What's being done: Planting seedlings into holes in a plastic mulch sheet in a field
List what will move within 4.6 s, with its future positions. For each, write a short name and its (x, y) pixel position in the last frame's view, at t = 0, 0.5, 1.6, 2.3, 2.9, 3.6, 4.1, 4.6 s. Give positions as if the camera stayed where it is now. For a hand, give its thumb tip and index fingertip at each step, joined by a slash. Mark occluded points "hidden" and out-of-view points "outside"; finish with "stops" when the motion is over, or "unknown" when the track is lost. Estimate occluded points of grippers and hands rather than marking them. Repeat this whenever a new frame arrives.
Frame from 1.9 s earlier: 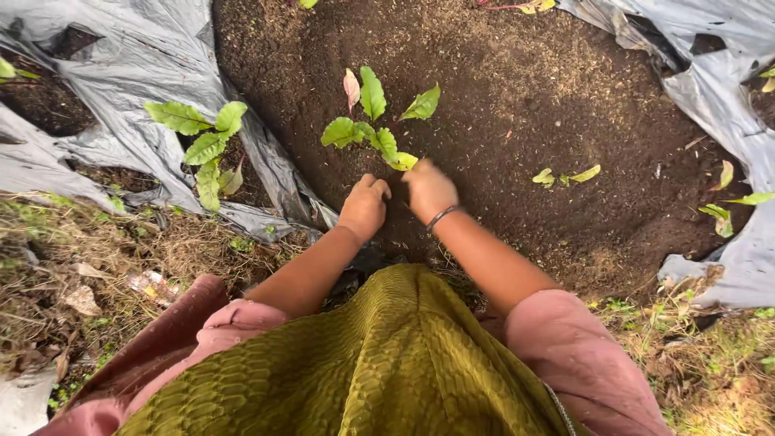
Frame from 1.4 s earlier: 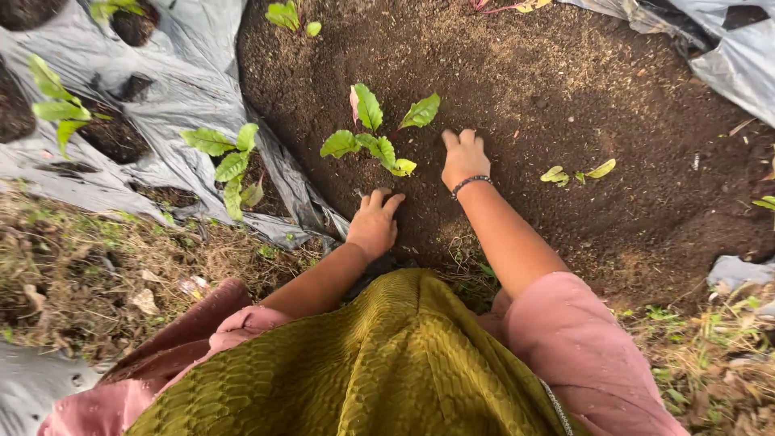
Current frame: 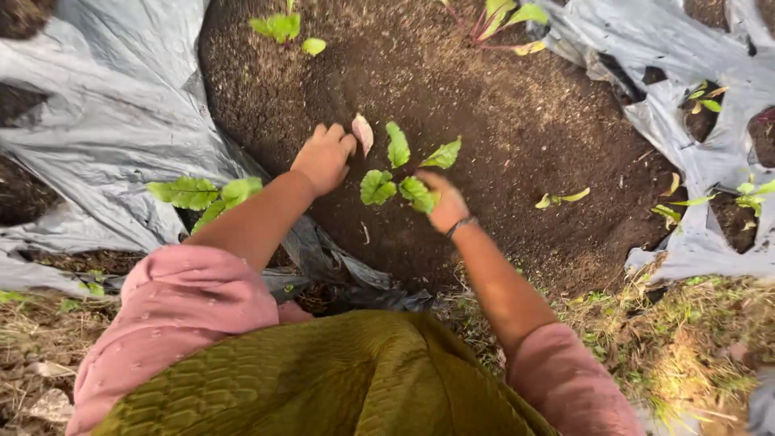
left hand: (345, 166)/(348, 151) (372, 182)/(378, 172) (339, 205)/(359, 176) (342, 189)/(374, 161) (347, 164)/(370, 122) (370, 227)/(355, 181) (343, 230)/(344, 196) (345, 198)/(361, 162)
right hand: (420, 192)/(419, 171) (439, 199)/(422, 179) (451, 246)/(468, 215) (440, 186)/(442, 161) (390, 140)/(390, 114) (398, 236)/(419, 216) (442, 239)/(444, 219) (440, 168)/(446, 147)

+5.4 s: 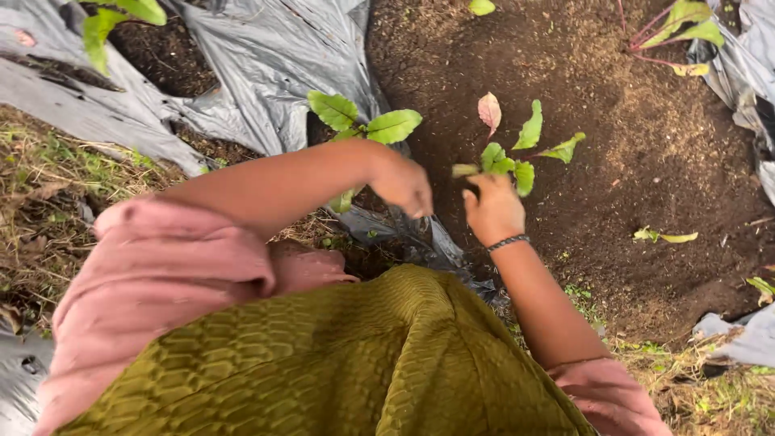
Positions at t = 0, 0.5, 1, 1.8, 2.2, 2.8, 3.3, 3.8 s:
torn silver plastic mulch sheet: (272, 67) (290, 69) (277, 75) (284, 60) stops
left hand: (424, 214)/(425, 214) (327, 188)/(319, 190) (328, 140)/(334, 125) (338, 122)/(335, 115) (327, 119)/(325, 115) (328, 159)/(328, 131) (334, 156)/(326, 132) (325, 143)/(323, 135)
right hand: (464, 195)/(471, 178) (465, 132)/(459, 122) (394, 189)/(381, 168) (408, 154)/(403, 122) (387, 158)/(383, 127) (393, 173)/(392, 151) (392, 160)/(400, 143) (388, 126)/(394, 119)

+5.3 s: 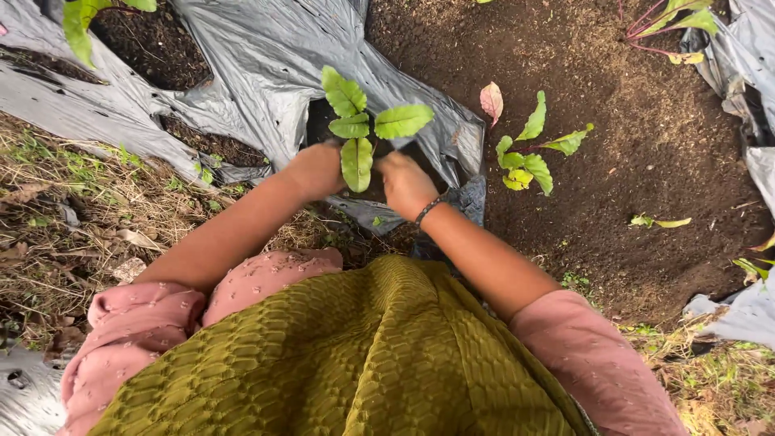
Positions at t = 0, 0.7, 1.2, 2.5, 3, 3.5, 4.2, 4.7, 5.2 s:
left hand: (352, 177)/(337, 168) (464, 223)/(467, 219) (460, 215)/(459, 211) (602, 59)/(594, 28) (582, 56)/(589, 17) (573, 54)/(589, 9) (598, 88)/(591, 55) (431, 39)/(405, 2) (419, 23)/outside
right hand: (385, 180)/(379, 177) (513, 232)/(504, 223) (557, 180)/(580, 156) (655, 87)/(665, 58) (643, 11)/(648, 1) outside (614, 69)/(612, 67) outside outside

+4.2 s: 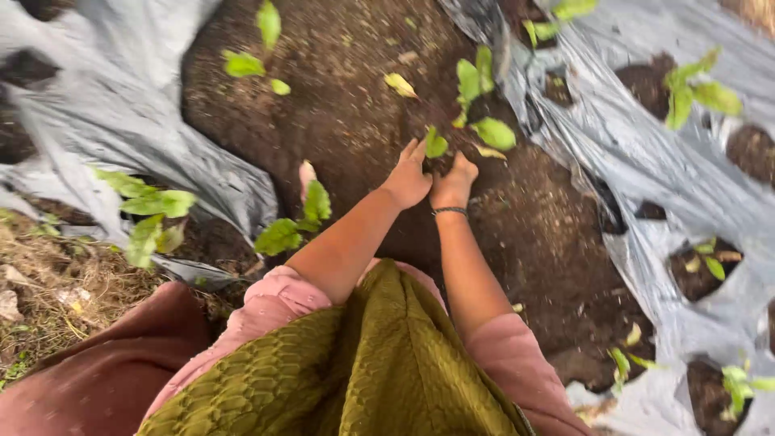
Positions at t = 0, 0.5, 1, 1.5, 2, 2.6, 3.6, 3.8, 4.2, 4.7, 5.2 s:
left hand: (425, 172)/(424, 141) (260, 123)/(226, 94) (241, 111)/(211, 68) (248, 109)/(226, 66) (228, 105)/(202, 55) (270, 119)/(243, 93) (310, 254)/(317, 238) (310, 269)/(318, 243) (316, 249)/(306, 223) (310, 256)/(300, 219) (306, 237)/(300, 210)
right hand: (443, 155)/(455, 149) (384, 79)/(382, 45) (349, 29)/outside outside (225, 41)/(223, 36) (318, 111)/(300, 75) (367, 235)/(367, 199) (364, 242)/(362, 207) (359, 246)/(365, 221) (348, 259)/(362, 235) (381, 197)/(387, 181)

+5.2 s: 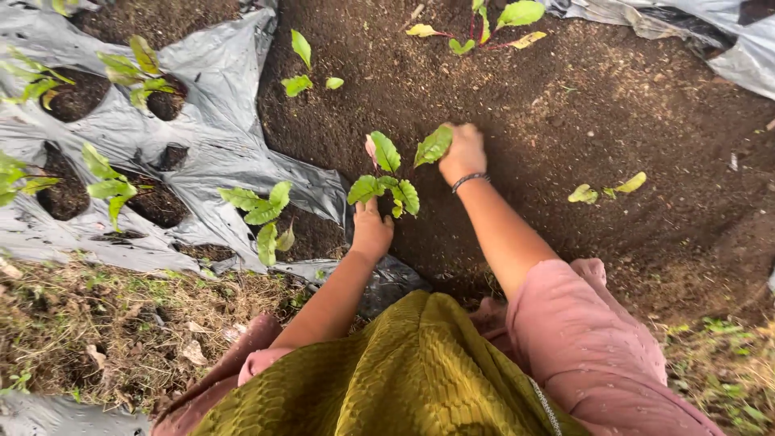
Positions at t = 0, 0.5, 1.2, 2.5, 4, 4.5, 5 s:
left hand: (388, 218)/(374, 197) (385, 227)/(373, 195) (386, 218)/(361, 199) (387, 232)/(371, 198) (388, 234)/(377, 197) (363, 201)/(362, 171) (370, 210)/(359, 175)
right hand: (439, 148)/(438, 132) (370, 158)/(352, 141) (436, 203)/(432, 173) (513, 166)/(536, 138) (432, 148)/(421, 133) (400, 164)/(391, 132) (450, 212)/(447, 185)

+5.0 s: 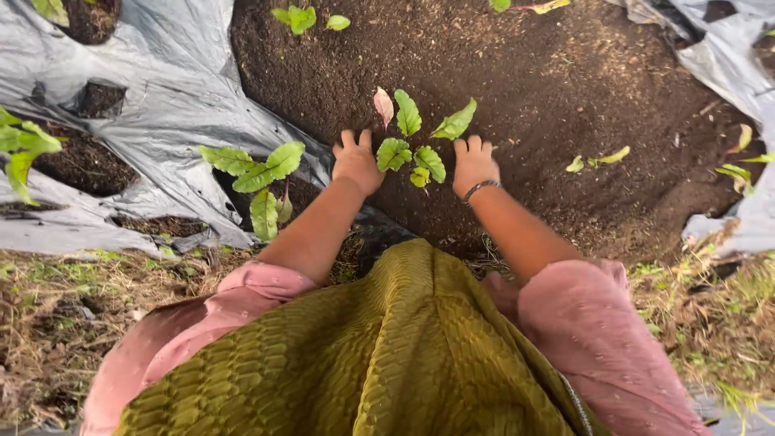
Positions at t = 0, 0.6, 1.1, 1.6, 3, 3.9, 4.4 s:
torn silver plastic mulch sheet: (176, 103) (176, 103) (176, 103) (176, 103) (146, 111) (182, 101) (183, 97)
left hand: (382, 171)/(367, 132) (370, 167)/(380, 130) (344, 112)/(348, 92) (306, 129)/(319, 121) (303, 110)/(310, 105) (387, 120)/(400, 103) (390, 131)/(401, 128)
right hand: (462, 173)/(459, 146) (429, 219)/(453, 194) (384, 149)/(371, 132) (367, 146)/(354, 137) (451, 198)/(445, 185) (434, 147)/(440, 141) (441, 158)/(434, 133)

